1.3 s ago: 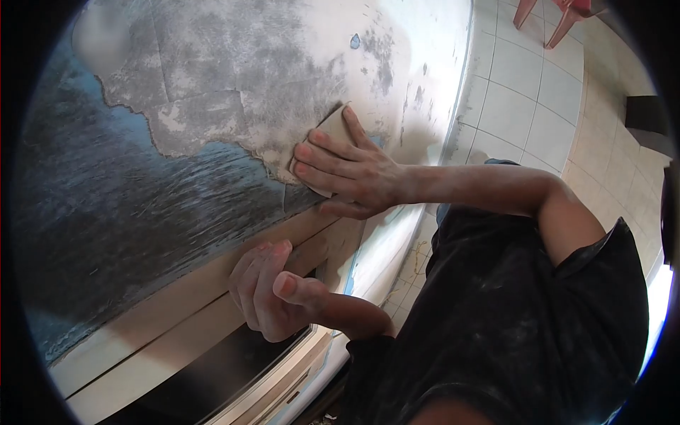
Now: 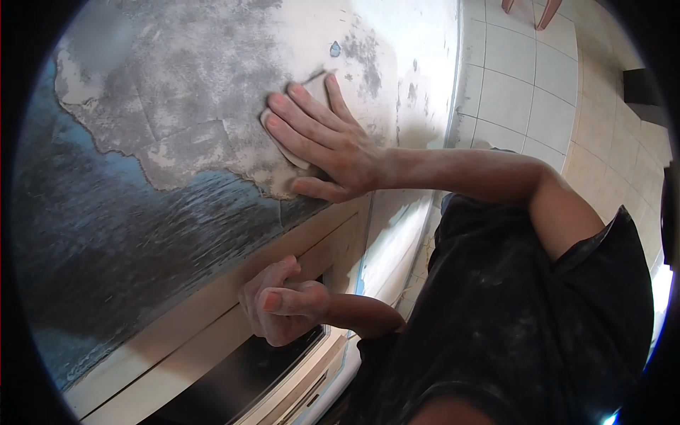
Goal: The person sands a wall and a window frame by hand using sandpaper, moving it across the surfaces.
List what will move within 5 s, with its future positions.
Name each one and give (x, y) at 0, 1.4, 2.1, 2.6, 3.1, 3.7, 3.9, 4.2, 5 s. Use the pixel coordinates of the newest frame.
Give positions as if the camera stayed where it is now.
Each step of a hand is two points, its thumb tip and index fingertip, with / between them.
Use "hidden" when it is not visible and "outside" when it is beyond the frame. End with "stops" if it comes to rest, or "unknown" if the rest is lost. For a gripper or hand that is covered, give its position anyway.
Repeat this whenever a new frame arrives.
beige sandpaper sheet: (301, 120) (313, 182) (326, 160) (309, 153) (299, 135) (302, 135) (333, 142) (313, 161) (280, 166)
left hand: (252, 299)/(287, 263) (257, 312)/(285, 269) (257, 310)/(284, 266) (256, 310)/(286, 267) (256, 306)/(284, 268) (262, 302)/(287, 266) stops
right hand: (303, 188)/(277, 130) (309, 234)/(274, 185) (322, 220)/(294, 168) (310, 203)/(283, 136) (303, 202)/(279, 134) (306, 193)/(278, 135) (320, 191)/(293, 138) (306, 214)/(274, 155) (296, 231)/(253, 182)

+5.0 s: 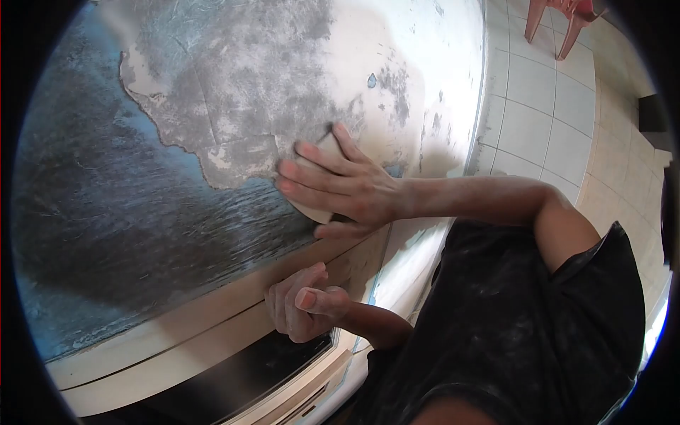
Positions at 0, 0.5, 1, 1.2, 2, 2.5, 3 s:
beige sandpaper sheet: (317, 181) (319, 186) (334, 187) (335, 197) (336, 211) (325, 200) hidden
left hand: (293, 299)/(315, 267) (293, 302)/(316, 268) (294, 302)/(317, 268) (294, 303)/(318, 269) (303, 301)/(322, 273) (308, 304)/(327, 283) (323, 296)/(324, 294)
right hand: (324, 241)/(292, 192) (318, 227)/(287, 175) (336, 225)/(309, 174) (332, 237)/(305, 180) (334, 244)/(305, 192) (314, 226)/(298, 174) (395, 131)/(370, 93)

